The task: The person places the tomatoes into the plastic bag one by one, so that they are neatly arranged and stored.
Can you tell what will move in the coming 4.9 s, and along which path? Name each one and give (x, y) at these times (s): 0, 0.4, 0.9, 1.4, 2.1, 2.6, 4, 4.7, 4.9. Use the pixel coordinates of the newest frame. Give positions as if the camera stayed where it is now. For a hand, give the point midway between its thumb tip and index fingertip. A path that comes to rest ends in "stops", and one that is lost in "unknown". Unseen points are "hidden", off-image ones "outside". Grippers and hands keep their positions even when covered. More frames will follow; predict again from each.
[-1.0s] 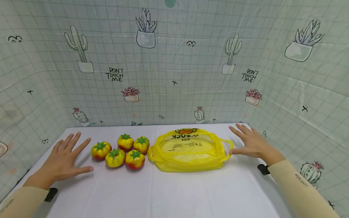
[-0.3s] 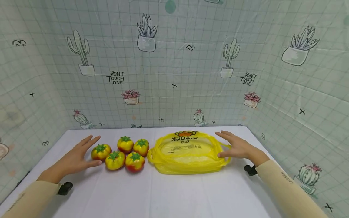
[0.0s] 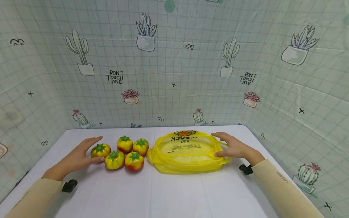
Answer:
yellow-red tomato: (101, 153) (101, 153) (102, 152) (101, 152) (99, 147) (106, 142) (137, 137) (159, 138) (163, 139)
left hand: (106, 147) (108, 146) (108, 149) (107, 149) (106, 145) (112, 139) (143, 136) (163, 137) (168, 138)

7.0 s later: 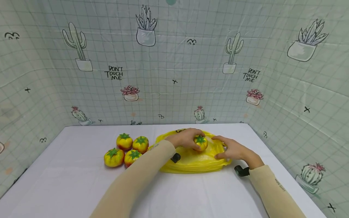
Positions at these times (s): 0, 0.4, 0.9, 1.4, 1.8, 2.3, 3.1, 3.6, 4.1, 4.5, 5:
left hand: (204, 142) (204, 143) (205, 141) (204, 142) (204, 141) (204, 140) (195, 139) (186, 142) (175, 149) (166, 154) (150, 155)

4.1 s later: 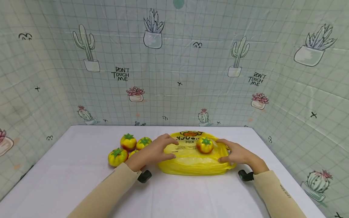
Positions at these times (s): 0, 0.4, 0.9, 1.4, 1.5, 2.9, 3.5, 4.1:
left hand: (178, 150) (169, 155) (154, 156) (142, 155) (138, 154) (123, 154) stops

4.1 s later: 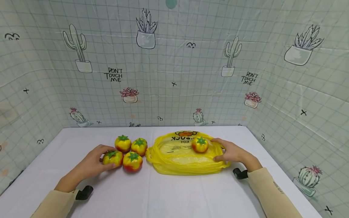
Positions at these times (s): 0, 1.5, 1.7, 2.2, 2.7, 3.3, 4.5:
yellow-red tomato: (113, 159) (113, 155) (113, 154) (113, 154) (113, 153) (113, 152) (123, 153)
left hand: (119, 156) (118, 153) (118, 152) (119, 152) (118, 151) (118, 150) (128, 151)

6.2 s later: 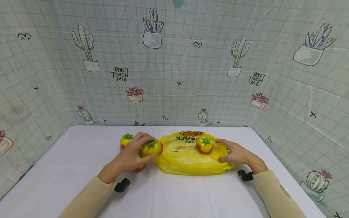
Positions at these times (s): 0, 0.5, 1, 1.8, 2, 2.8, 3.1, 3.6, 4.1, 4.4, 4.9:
yellow-red tomato: (153, 148) (162, 147) (170, 145) (178, 142) (180, 142) (188, 140) (191, 141) stops
left hand: (157, 148) (166, 146) (174, 143) (182, 141) (184, 140) (192, 138) stops

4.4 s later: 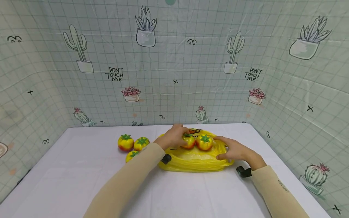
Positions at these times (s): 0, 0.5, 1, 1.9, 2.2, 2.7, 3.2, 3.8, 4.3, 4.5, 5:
left hand: (190, 139) (190, 139) (192, 139) (180, 137) (175, 141) (168, 148) (161, 148) (151, 142) (141, 138) (136, 137) (133, 138)

